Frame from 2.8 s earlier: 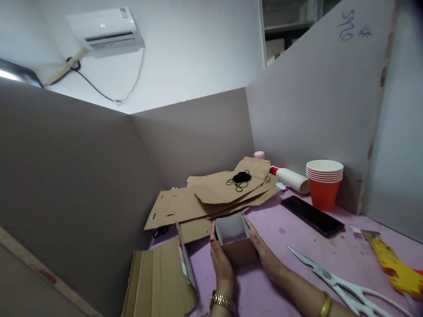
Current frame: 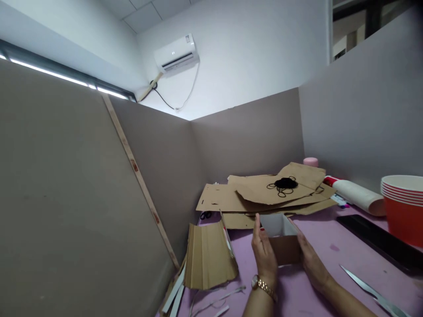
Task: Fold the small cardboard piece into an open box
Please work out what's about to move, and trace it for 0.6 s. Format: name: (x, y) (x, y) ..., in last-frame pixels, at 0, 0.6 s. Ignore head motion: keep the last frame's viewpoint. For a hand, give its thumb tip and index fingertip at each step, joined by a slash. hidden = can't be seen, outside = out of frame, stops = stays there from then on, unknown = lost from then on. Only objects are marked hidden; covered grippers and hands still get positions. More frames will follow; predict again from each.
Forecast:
left hand: (261, 229)/(257, 217) (219, 246)/(215, 235)

